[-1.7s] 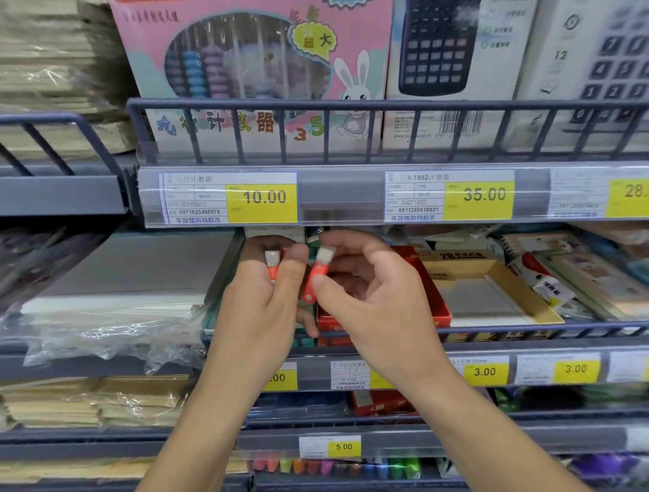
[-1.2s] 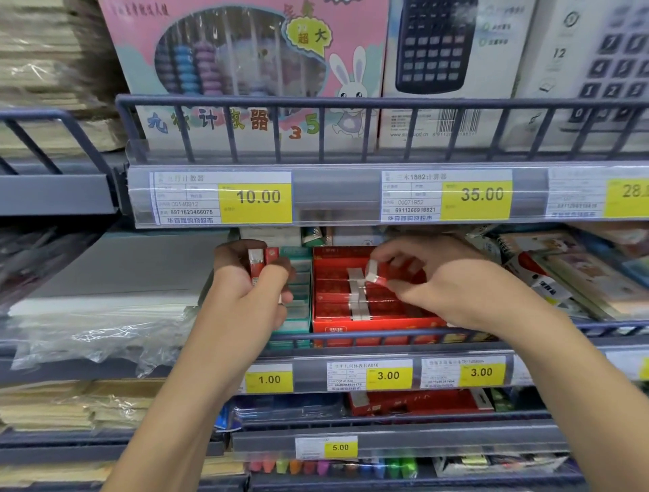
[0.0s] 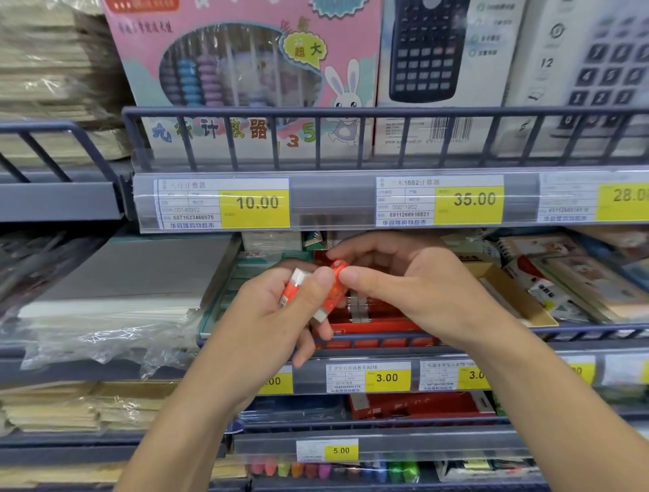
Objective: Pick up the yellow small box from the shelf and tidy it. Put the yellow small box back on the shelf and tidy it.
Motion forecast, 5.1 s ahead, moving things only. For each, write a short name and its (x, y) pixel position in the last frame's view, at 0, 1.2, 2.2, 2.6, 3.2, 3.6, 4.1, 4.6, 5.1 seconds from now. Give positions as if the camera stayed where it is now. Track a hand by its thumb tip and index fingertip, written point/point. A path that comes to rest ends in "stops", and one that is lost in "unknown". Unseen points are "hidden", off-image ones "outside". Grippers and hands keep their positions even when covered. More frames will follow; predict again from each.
white eraser in red sleeve: (333, 289) (336, 309) (337, 310) (337, 310) (337, 310) (337, 310) (337, 310) hidden hidden
white eraser in red sleeve: (293, 288) (252, 285) (295, 285) (323, 286) (388, 304) (380, 314) (370, 324) hidden hidden
left hand: (327, 261)/(337, 291) (279, 261)/(282, 309) (304, 275)/(311, 264) (319, 266)/(315, 255) (342, 331)/(338, 320) (340, 330)/(338, 320) (275, 398)/(284, 379) outside outside
right hand: (344, 273)/(333, 259) (334, 308)/(320, 291) (329, 272)/(325, 261) (319, 297)/(317, 264) (390, 307)/(374, 290) (378, 310)/(367, 295) (380, 410)/(372, 391) outside outside

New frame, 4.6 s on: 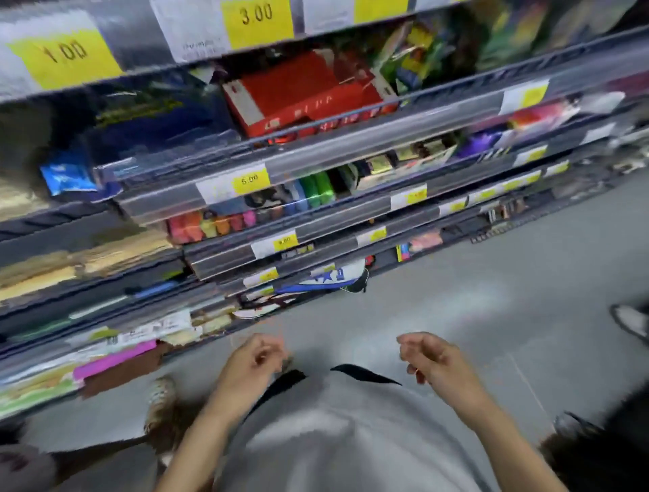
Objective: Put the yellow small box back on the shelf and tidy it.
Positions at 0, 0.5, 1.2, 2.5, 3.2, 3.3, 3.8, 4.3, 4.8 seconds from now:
left hand: (280, 351)/(285, 350) (378, 391)/(380, 389) (515, 261)/(517, 259) outside outside outside outside outside outside
right hand: (404, 351)/(398, 346) (513, 413)/(507, 406) (627, 335)/(621, 327) outside outside outside outside outside outside

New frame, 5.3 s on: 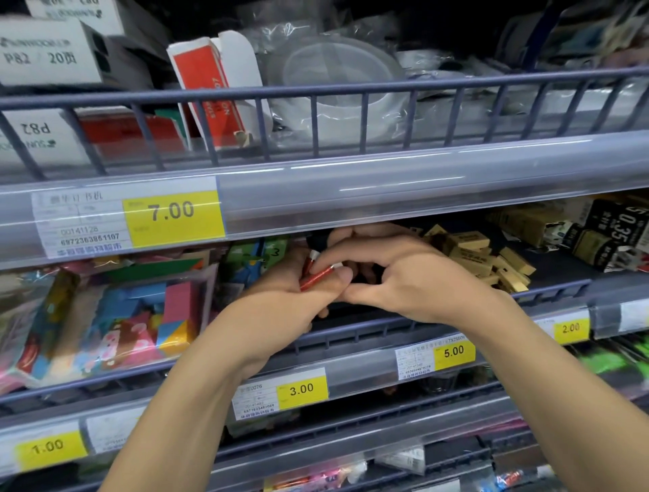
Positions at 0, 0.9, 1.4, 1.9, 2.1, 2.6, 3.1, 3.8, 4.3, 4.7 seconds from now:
white eraser in red sleeve: (309, 264) (305, 265) (303, 250) (311, 254) (313, 258) (302, 252) (302, 250) (304, 255) (300, 254) (261, 272)
white eraser in red sleeve: (321, 276) (311, 273) (304, 263) (313, 274) (317, 275) (300, 269) (297, 268) (301, 275) (298, 274) (260, 301)
white eraser in red sleeve: hidden (415, 272) (355, 266) (334, 265) (335, 271) (320, 269) (322, 264) (323, 274) (319, 272) (286, 294)
white eraser in red sleeve: (404, 253) (404, 253) (404, 253) (404, 253) (404, 253) (404, 249) (345, 281) (337, 277) (333, 275) (308, 298)
left hand: (351, 264)/(339, 265) (332, 266)/(327, 265) (334, 254)/(331, 233) (342, 266)/(331, 258) (351, 273)/(332, 266) (336, 271)/(323, 265) (333, 272)/(326, 256) (345, 286)/(330, 271) (338, 279)/(325, 269) (314, 301)/(312, 283)
right hand: (337, 286)/(314, 269) (411, 274)/(388, 270) (360, 276)/(352, 251) (343, 288)/(329, 259) (395, 245)/(370, 230) (405, 252)/(387, 242) (347, 267)/(345, 256) (409, 241)/(379, 230) (399, 261)/(388, 263) (371, 279)/(372, 263)

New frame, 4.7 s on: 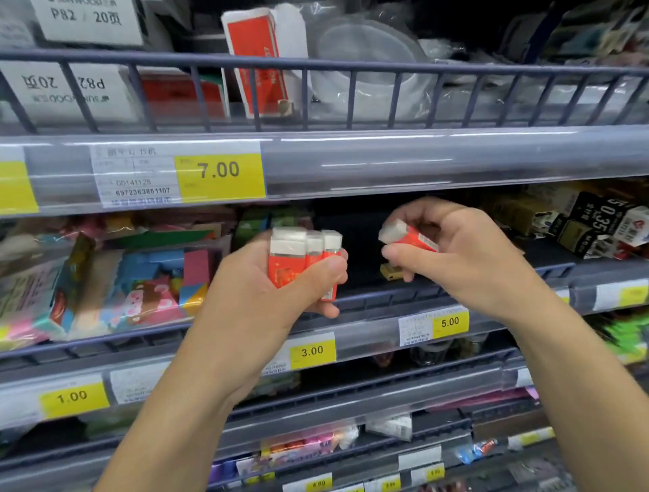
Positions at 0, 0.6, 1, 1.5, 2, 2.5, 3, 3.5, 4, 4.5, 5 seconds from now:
white eraser in red sleeve: (289, 236) outside hidden hidden hidden hidden hidden hidden hidden hidden hidden
white eraser in red sleeve: (287, 264) outside outside outside hidden hidden hidden hidden hidden hidden hidden
white eraser in red sleeve: (314, 256) outside outside outside hidden hidden outside hidden hidden hidden hidden
white eraser in red sleeve: (331, 262) outside outside outside hidden hidden outside outside hidden hidden outside
white eraser in red sleeve: (408, 238) outside outside outside outside outside outside outside hidden outside outside
left hand: (338, 264)/(333, 250) outside outside outside unknown
right hand: (383, 251)/(385, 237) outside outside outside outside outside outside outside outside outside outside

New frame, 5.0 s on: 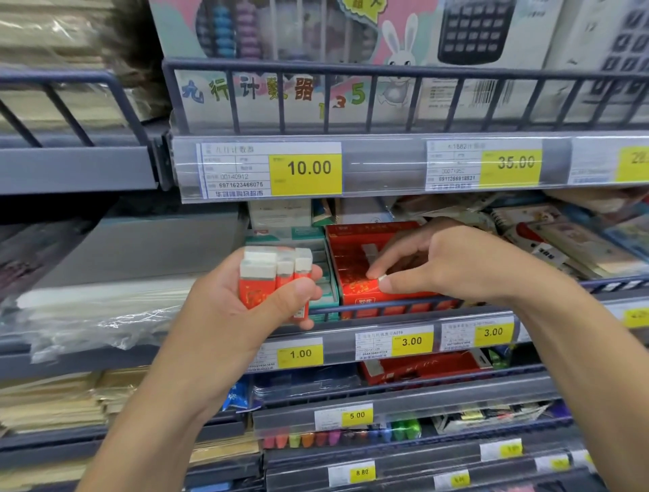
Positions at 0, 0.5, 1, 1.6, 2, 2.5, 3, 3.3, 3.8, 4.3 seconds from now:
white eraser in red sleeve: (261, 255) (286, 255) (292, 257) (288, 256) (288, 256) (295, 258) (311, 268) (309, 265) (305, 263) (308, 268)
white eraser in red sleeve: (258, 286) (281, 285) (286, 283) (282, 284) (283, 284) (289, 287) (298, 288) (295, 288) (286, 280) (280, 285)
white eraser in red sleeve: (285, 275) (308, 275) (312, 270) (311, 267) (312, 269) (319, 273) (337, 285) (357, 269) (384, 239) (348, 240)
white eraser in red sleeve: (302, 278) (325, 279) (339, 271) (415, 269) (407, 282) (405, 284) (407, 285) stops
left hand: (307, 276)/(300, 253) (331, 286)/(325, 264) (337, 269)/(335, 252) (338, 272)/(325, 253) (331, 276)/(327, 257) (337, 278)/(330, 260) (348, 274)/(346, 269) (347, 274)/(341, 271) (330, 268)/(323, 267) (325, 274)/(321, 265)
right hand: (376, 283)/(373, 282) (379, 274)/(359, 271) (338, 291)/(345, 254) (412, 264)/(413, 257) (399, 278)/(403, 272) (395, 282)/(406, 278) (360, 285)/(342, 253) (362, 280)/(366, 255) (391, 250)/(383, 231) (348, 238)/(348, 226)

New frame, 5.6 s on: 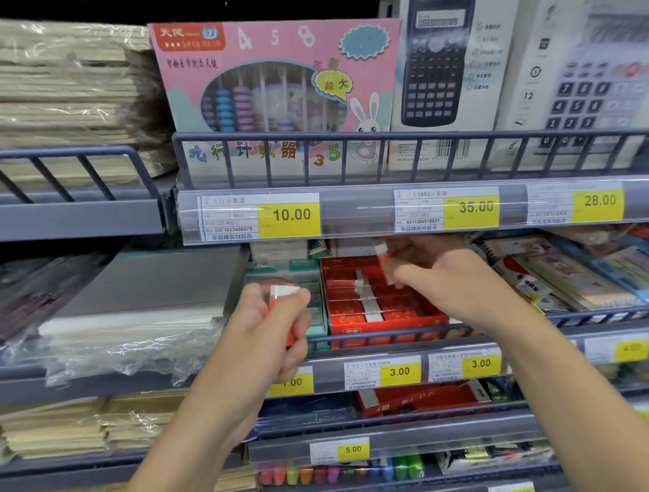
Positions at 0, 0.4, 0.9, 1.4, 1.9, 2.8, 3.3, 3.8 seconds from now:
white eraser in red sleeve: (388, 266) (387, 266) (377, 274) hidden hidden hidden hidden hidden
white eraser in red sleeve: (285, 307) (297, 302) (300, 302) (321, 302) (352, 283) hidden hidden hidden
left hand: (301, 290)/(294, 309) (311, 292)/(316, 294) (312, 302)/(308, 291) (334, 300)/(327, 290) (339, 330)/(323, 328) (270, 347)/(274, 334) outside outside
right hand: (381, 260)/(386, 273) (378, 271)/(370, 257) (373, 275)/(362, 263) (339, 312)/(328, 281) (362, 285)/(357, 270) (357, 334)/(347, 315) outside outside

